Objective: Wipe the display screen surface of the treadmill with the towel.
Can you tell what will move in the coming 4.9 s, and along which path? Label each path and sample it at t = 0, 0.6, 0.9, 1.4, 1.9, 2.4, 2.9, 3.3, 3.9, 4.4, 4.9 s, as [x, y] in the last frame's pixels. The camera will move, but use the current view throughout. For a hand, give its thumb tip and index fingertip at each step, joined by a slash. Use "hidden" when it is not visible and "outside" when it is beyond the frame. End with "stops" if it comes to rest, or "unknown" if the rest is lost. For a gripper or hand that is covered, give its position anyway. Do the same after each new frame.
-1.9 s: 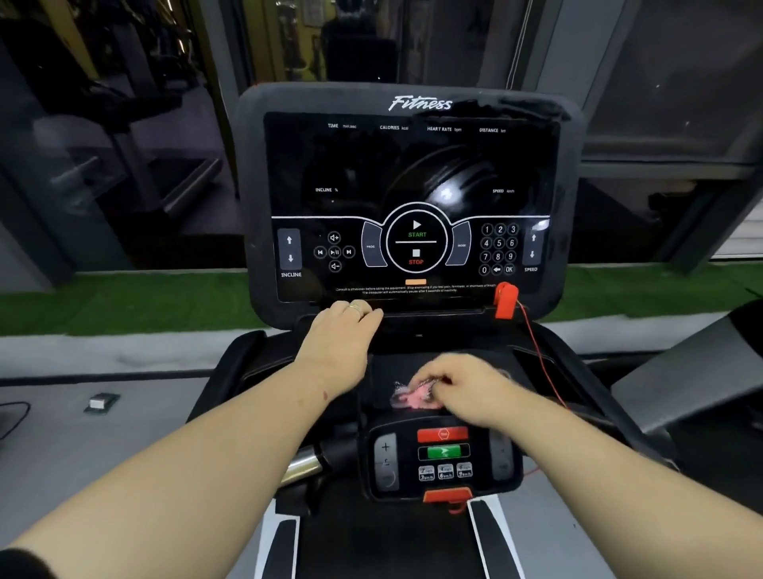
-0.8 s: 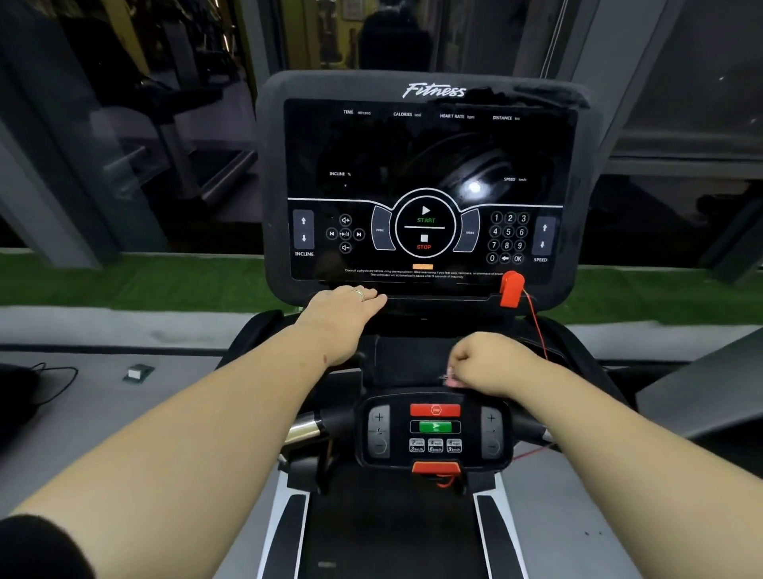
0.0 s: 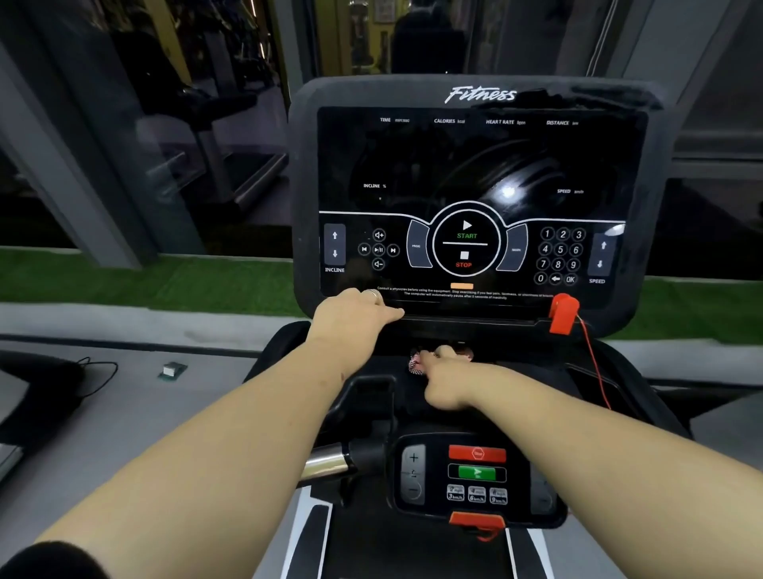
pink towel: [424, 361] [420, 369] [435, 380] [435, 402] [409, 370] [406, 374] [413, 370] [440, 378] [419, 397] [403, 367] [408, 362]
right hand: [437, 390]/[426, 354] [424, 393]/[410, 356] [443, 385]/[431, 383] [445, 392]/[426, 395] [431, 366]/[406, 359] [427, 391]/[403, 376] [437, 390]/[413, 375] [449, 373]/[435, 375] [430, 399]/[408, 391] [422, 386]/[413, 391] [427, 389]/[405, 364]

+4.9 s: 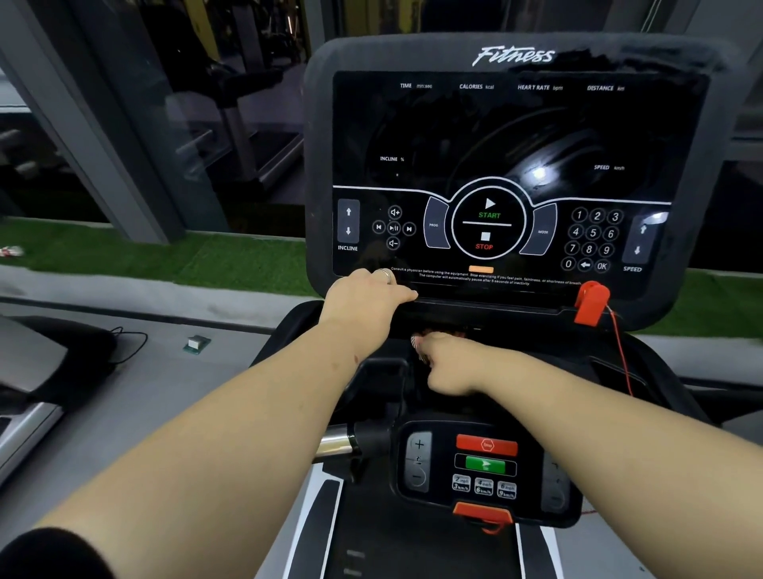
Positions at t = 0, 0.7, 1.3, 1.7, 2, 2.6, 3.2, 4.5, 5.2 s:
pink towel: [421, 346] [435, 352] [437, 380] [426, 382] [451, 372] [436, 359] [437, 371] [460, 389] [509, 411]
left hand: [374, 299]/[417, 278] [377, 300]/[418, 278] [376, 299]/[416, 278] [376, 301]/[416, 278] [376, 302]/[415, 279] [377, 303]/[416, 280] [375, 304]/[415, 280] [378, 306]/[415, 281] [407, 362]/[415, 332]
right hand: [439, 375]/[418, 348] [451, 374]/[439, 367] [460, 390]/[426, 392] [446, 389]/[414, 367] [468, 370]/[443, 369] [454, 341]/[441, 334] [445, 375]/[433, 343] [448, 378]/[432, 369] [498, 402]/[487, 407]

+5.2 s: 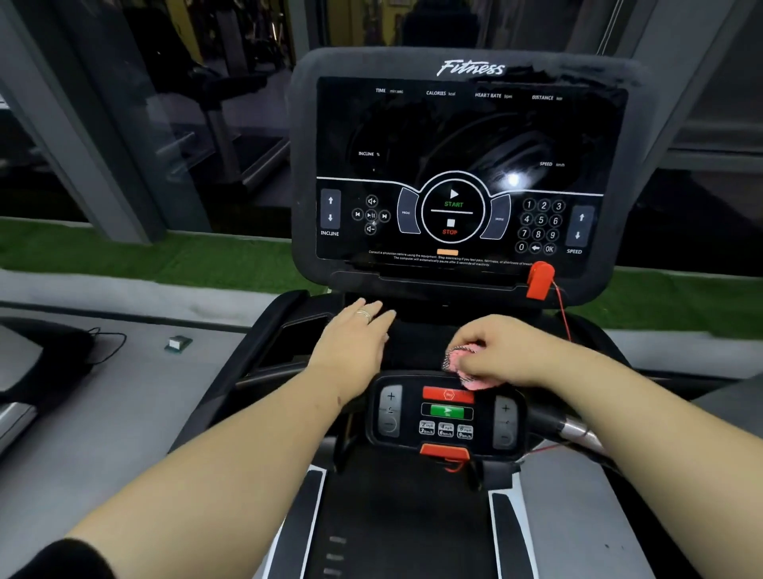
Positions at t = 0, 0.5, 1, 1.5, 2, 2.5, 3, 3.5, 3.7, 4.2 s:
pink towel: [467, 368] [451, 360] [415, 361] [435, 368] [476, 375] [537, 395] [519, 384] [452, 346] [460, 372] [440, 365]
left hand: [382, 333]/[390, 308] [366, 361]/[374, 357] [361, 368]/[370, 363] [353, 370]/[366, 363] [351, 376]/[365, 365] [353, 375]/[365, 366] stops
right hand: [459, 361]/[450, 366] [452, 360]/[440, 365] [426, 380]/[405, 368] [466, 386]/[421, 361] [515, 394]/[470, 376] [557, 414]/[521, 389] [540, 397]/[507, 372] [477, 332]/[463, 316] [467, 361]/[447, 354] [459, 368]/[438, 364]

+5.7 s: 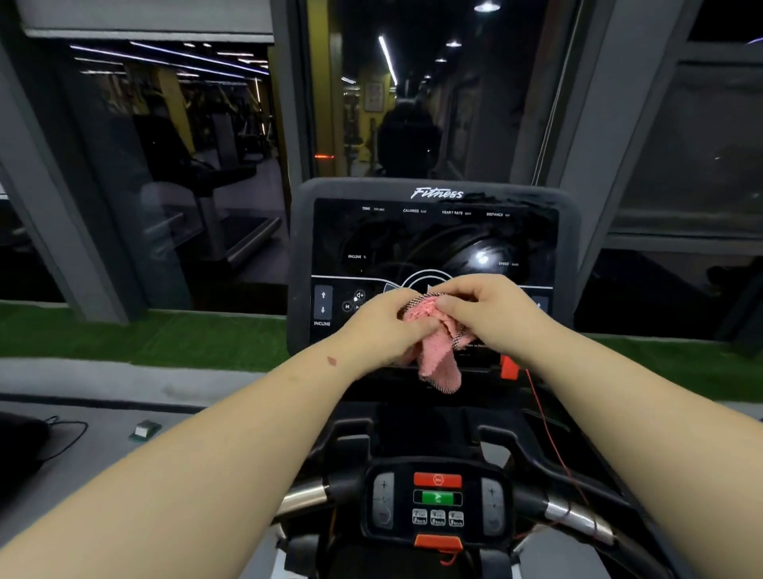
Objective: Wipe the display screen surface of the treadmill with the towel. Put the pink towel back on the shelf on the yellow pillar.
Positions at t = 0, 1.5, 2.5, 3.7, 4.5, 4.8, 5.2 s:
pink towel: [436, 339] [430, 268] [431, 252] [427, 251] [425, 245] [428, 246] [436, 249]
left hand: [439, 322]/[435, 313] [370, 227]/[373, 208] [367, 211]/[377, 199] [430, 193]/[429, 178] [400, 185]/[415, 181] [400, 186]/[414, 181] [403, 193]/[403, 192]
right hand: [441, 300]/[427, 296] [495, 217]/[498, 208] [492, 209]/[475, 199] [445, 213]/[449, 166] [453, 215]/[459, 205] [457, 201]/[455, 200] [474, 196]/[474, 187]

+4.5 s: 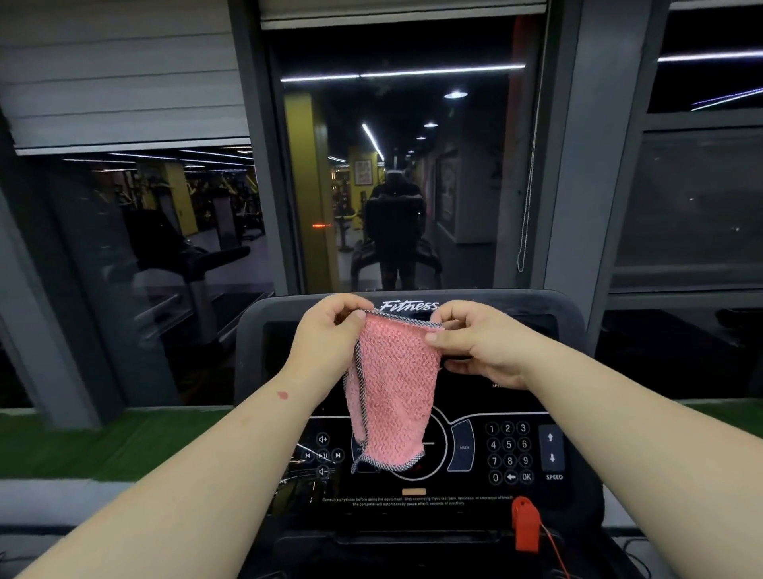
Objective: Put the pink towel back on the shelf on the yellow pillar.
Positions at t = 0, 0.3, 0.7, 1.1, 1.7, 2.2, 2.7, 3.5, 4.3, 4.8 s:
pink towel: [393, 386] [398, 384] [411, 379] [410, 369] [407, 356] [408, 356] [405, 359] [406, 345] [285, 400] outside
left hand: [358, 311]/[374, 306] [359, 310]/[375, 304] [366, 312]/[366, 310] [364, 304]/[365, 308] [380, 330]/[362, 284] [384, 334]/[346, 284] [374, 332]/[383, 320] [386, 349]/[372, 311] [229, 387]/[231, 389] unknown
right hand: [425, 342]/[430, 331] [429, 324]/[427, 321] [451, 310]/[449, 298] [446, 297]/[449, 293] [449, 328]/[441, 306] [446, 322]/[443, 296] [453, 327]/[427, 313] [423, 327]/[431, 291] [337, 360]/[328, 360] outside

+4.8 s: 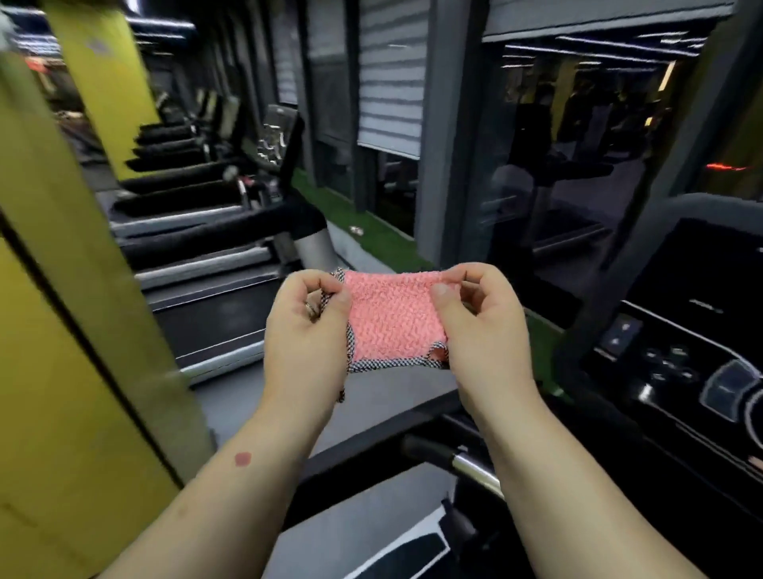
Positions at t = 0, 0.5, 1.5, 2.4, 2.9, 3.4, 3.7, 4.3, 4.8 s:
pink towel: [393, 319] outside hidden hidden hidden hidden outside outside outside
left hand: [341, 290]/[344, 295] outside unknown
right hand: [441, 284]/[440, 279] outside unknown

